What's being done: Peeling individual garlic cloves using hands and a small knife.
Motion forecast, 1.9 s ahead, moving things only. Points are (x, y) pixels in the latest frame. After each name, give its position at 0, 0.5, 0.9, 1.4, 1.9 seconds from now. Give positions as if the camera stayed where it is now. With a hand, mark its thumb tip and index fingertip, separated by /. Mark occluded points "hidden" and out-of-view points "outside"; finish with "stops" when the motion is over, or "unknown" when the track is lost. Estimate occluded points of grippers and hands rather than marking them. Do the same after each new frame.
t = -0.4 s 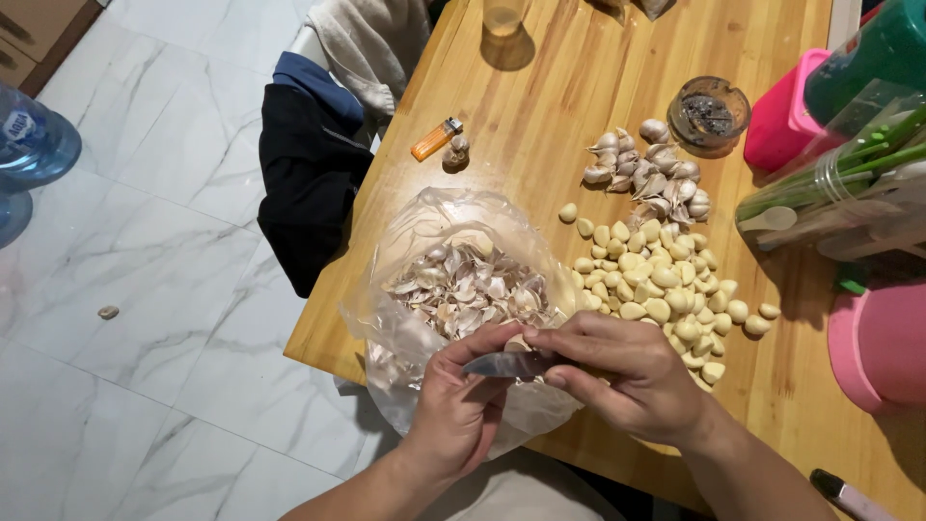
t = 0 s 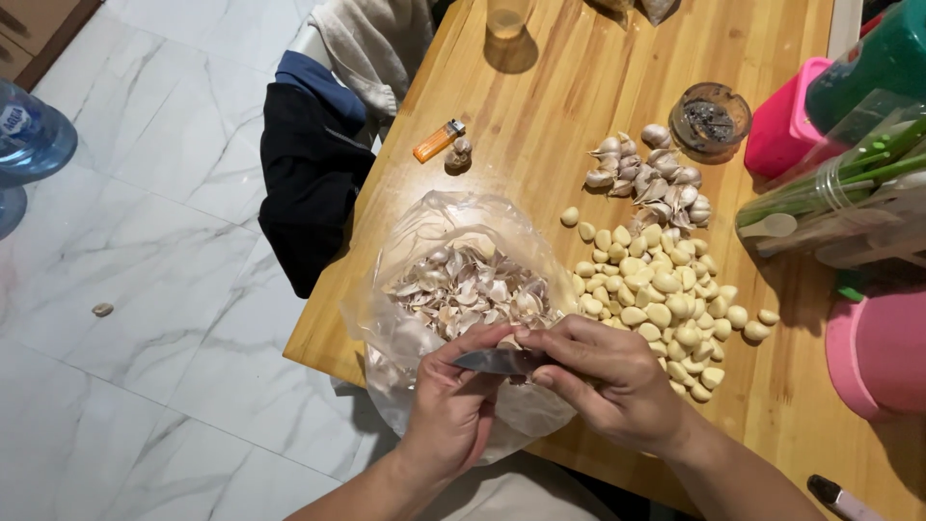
small knife: (509, 362) (513, 352) (525, 338) (540, 322) (521, 311)
garlic clove: (509, 344) (516, 364) (526, 354) (530, 354) (504, 353)
left hand: (504, 368)/(505, 335) (516, 372)/(518, 340) (511, 368)/(517, 345) (529, 375)/(519, 310) (503, 374)/(487, 328)
right hand: (540, 376)/(522, 336) (543, 369)/(532, 337) (570, 351)/(543, 345) (579, 344)/(556, 332) (553, 330)/(533, 308)

